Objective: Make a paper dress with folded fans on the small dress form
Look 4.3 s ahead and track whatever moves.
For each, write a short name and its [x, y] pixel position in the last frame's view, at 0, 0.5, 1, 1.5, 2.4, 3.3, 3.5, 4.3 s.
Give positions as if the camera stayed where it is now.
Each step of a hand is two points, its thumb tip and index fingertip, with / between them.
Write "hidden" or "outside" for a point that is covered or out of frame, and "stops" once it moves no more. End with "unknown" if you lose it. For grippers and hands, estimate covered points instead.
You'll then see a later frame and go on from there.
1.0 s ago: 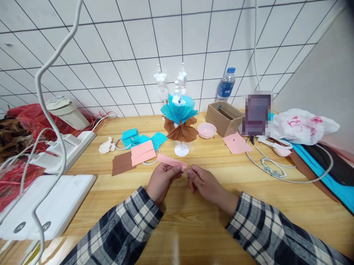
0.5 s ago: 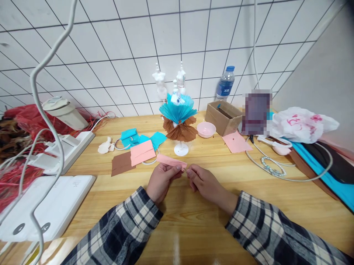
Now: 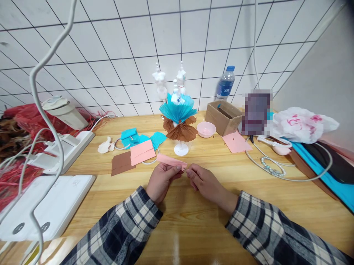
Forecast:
small thin metal tool: [186, 171] [186, 170] hidden hidden hidden [186, 171] [187, 170] [197, 168]

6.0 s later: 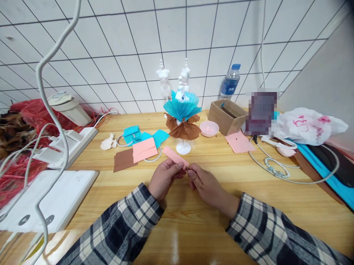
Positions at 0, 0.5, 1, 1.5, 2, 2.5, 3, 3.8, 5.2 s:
left hand: [185, 163]/[185, 165] [181, 161]/[180, 160] [185, 165]/[184, 165] [186, 166]/[186, 167] [187, 167]/[186, 167] [184, 165]/[182, 165] [186, 166]/[185, 167] stops

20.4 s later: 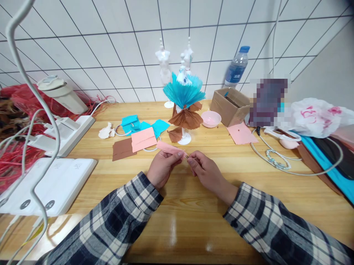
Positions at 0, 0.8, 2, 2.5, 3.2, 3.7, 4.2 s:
folded pink paper strip: [170, 149] [171, 149] [176, 145] stops
right hand: [187, 159]/[189, 165] [188, 158]/[189, 165] [188, 158]/[189, 168] [189, 157]/[188, 166] [187, 159]/[188, 169] [187, 160]/[189, 169] [185, 165]/[188, 172]

